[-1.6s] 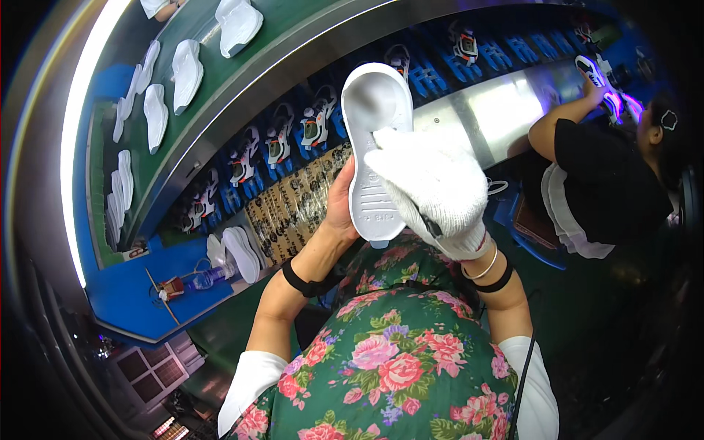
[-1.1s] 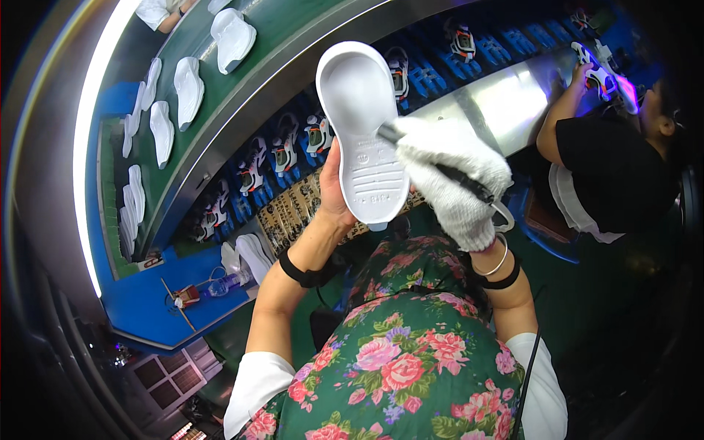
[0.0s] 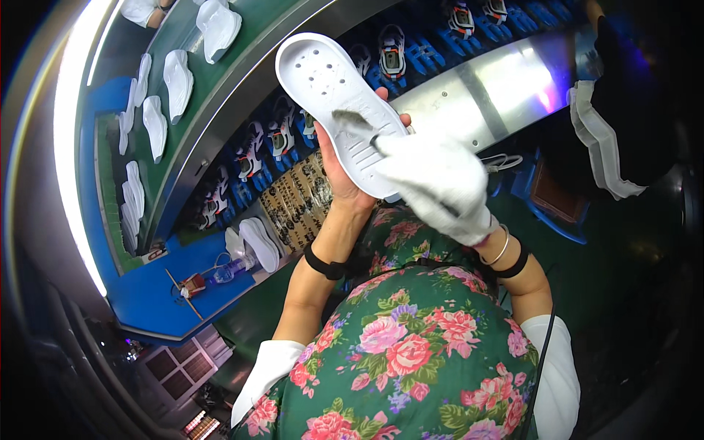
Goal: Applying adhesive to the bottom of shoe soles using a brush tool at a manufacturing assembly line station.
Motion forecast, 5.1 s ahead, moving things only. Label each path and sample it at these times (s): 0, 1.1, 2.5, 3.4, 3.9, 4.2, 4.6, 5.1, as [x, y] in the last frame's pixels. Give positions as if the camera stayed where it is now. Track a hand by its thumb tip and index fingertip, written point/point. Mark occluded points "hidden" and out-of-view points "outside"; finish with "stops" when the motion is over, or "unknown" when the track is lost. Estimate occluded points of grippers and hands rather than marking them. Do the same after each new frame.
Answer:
glue brush with tube: [385, 145] [384, 207] [419, 150] [507, 94] [452, 215] [516, 148] [495, 136] [483, 142]
white shoe sole: [343, 115] [348, 105] [390, 97] [433, 104] [409, 77] [393, 57] outside outside
left hand: [305, 124]/[368, 90] [303, 113]/[367, 78] [334, 87]/[419, 71] [386, 93]/[445, 89] [363, 71]/[427, 59] [337, 55]/[401, 32] outside outside
right hand: [400, 177]/[392, 164] [404, 220]/[397, 214] [435, 182]/[431, 167] [489, 111]/[486, 89] [471, 210]/[466, 200] [536, 148]/[532, 131] [512, 141]/[508, 129] [496, 146]/[494, 135]

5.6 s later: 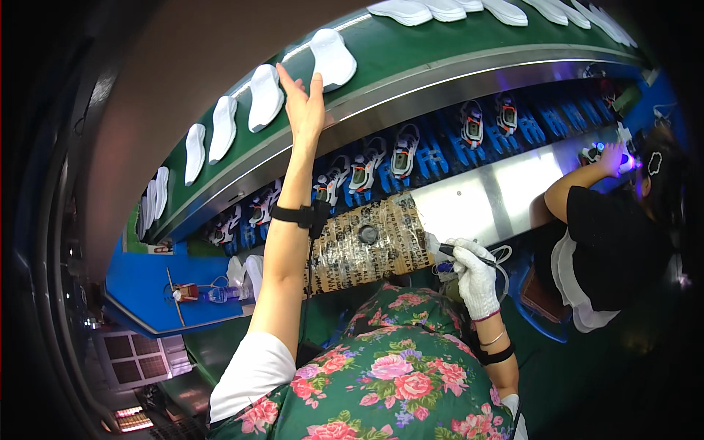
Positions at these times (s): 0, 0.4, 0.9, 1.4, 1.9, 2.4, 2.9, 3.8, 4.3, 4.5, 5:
glue brush with tube: [448, 250] [443, 248] [440, 250] [460, 250] [464, 238] [482, 233] [467, 230] [432, 252] [434, 250] [435, 250] [430, 226]
white shoe sole: hidden hidden hidden [440, 12] [470, 14] [527, 14] [468, 15] [375, 59] [370, 62] [370, 71] [335, 243]
left hand: [321, 78]/[277, 68] [265, 120]/[226, 113] [254, 98]/[241, 93] [435, 17]/outside [473, 25]/[461, 12] [529, 22]/[521, 10] [445, 23]/[438, 5] [351, 28]/[357, 29] [349, 33]/[348, 25] [351, 54]/[346, 40] [337, 254]/[353, 228]
right hand: [459, 253]/[458, 243] [454, 253]/[452, 243] [451, 255]/[451, 247] [466, 256]/[466, 247] [470, 245]/[469, 237] [489, 241]/[488, 234] [479, 234]/[476, 225] [442, 255]/[441, 245] [444, 253]/[444, 243] [444, 252]/[443, 241] [441, 229]/[438, 217]

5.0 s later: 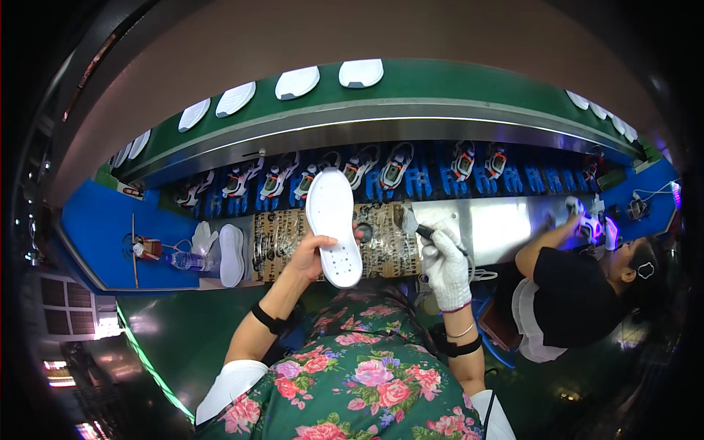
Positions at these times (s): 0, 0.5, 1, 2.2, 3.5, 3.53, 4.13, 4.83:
glue brush with tube: [425, 232] [362, 228] [338, 235] [336, 238] [323, 274] [322, 276] [350, 287] [399, 269]
white shoe sole: [333, 227] [350, 243] [340, 235] [323, 220] [335, 206] [336, 207] [362, 230] [364, 234]
left hand: [334, 237]/[349, 217] [307, 223]/[363, 223] [305, 220]/[353, 213] [284, 197]/[344, 201] [307, 168]/[365, 195] [307, 169]/[365, 197] [352, 187]/[379, 225] [347, 216]/[368, 221]
right hand: [434, 236]/[434, 226] [371, 240]/[373, 225] [337, 250]/[329, 235] [339, 267]/[335, 254] [330, 294]/[324, 281] [330, 298]/[324, 285] [348, 293]/[345, 285] [382, 274]/[384, 264]

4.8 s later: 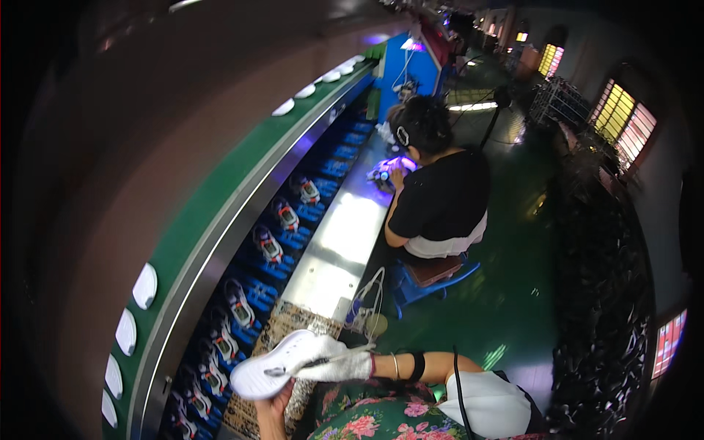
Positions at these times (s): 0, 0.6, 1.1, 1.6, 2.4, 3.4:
glue brush with tube: [303, 363] [287, 352] [261, 331] [256, 345] [269, 363] [292, 381]
white shoe sole: [273, 366] [259, 357] [268, 350] [266, 361] [242, 352] [237, 342]
left hand: [251, 369]/[265, 357] [241, 369]/[263, 344] [248, 364]/[271, 337] [250, 374]/[269, 346] [226, 368]/[250, 332] [216, 361]/[247, 323]
right hand: [300, 377]/[292, 372] [294, 360]/[284, 351] [289, 351]/[272, 337] [280, 361]/[269, 356] [288, 373]/[277, 367] [313, 386]/[304, 386]

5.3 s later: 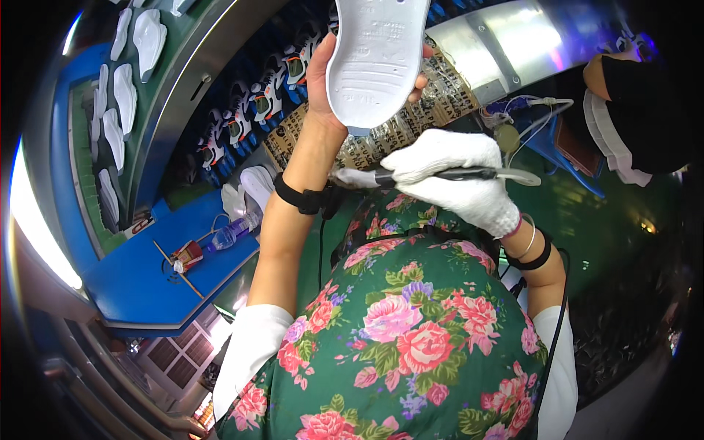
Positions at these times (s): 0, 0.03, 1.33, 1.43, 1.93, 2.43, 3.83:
glue brush with tube: [385, 177] [390, 173] [436, 120] [426, 141] [484, 113] [467, 101] [569, 78]
white shoe sole: [376, 46] [375, 43] [396, 35] [398, 31] outside outside outside
left hand: [305, 33]/[404, 22] [306, 32]/[403, 21] [338, 32]/[409, 26] [337, 27]/[411, 22] [180, 8]/outside outside unknown
right hand: [408, 186]/[404, 172] [414, 175]/[410, 162] [458, 134]/[454, 123] [450, 141]/[444, 129] [500, 115]/[497, 100] [483, 102]/[479, 92] [579, 89]/[575, 76]

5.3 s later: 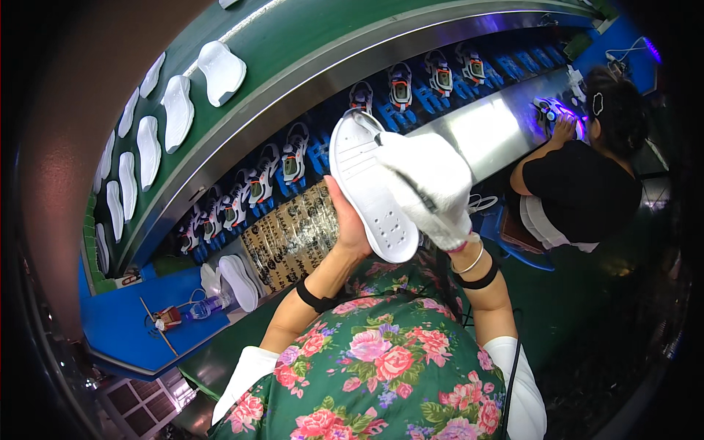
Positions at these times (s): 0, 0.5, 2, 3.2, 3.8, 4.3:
glue brush with tube: [383, 141] [370, 174] [400, 218] [406, 219] [439, 190] [445, 168]
white shoe sole: [372, 187] [371, 184] [354, 164] [398, 172] [392, 188] [402, 168]
left hand: [319, 176]/[380, 157] [326, 172]/[381, 153] [308, 157]/[380, 152] [368, 132]/[416, 170] [382, 180]/[396, 177] [376, 168]/[412, 158]
right hand: [397, 180]/[390, 158] [389, 196]/[381, 183] [414, 238]/[411, 229] [414, 243]/[410, 237] [437, 198]/[435, 187] [453, 193]/[455, 174]

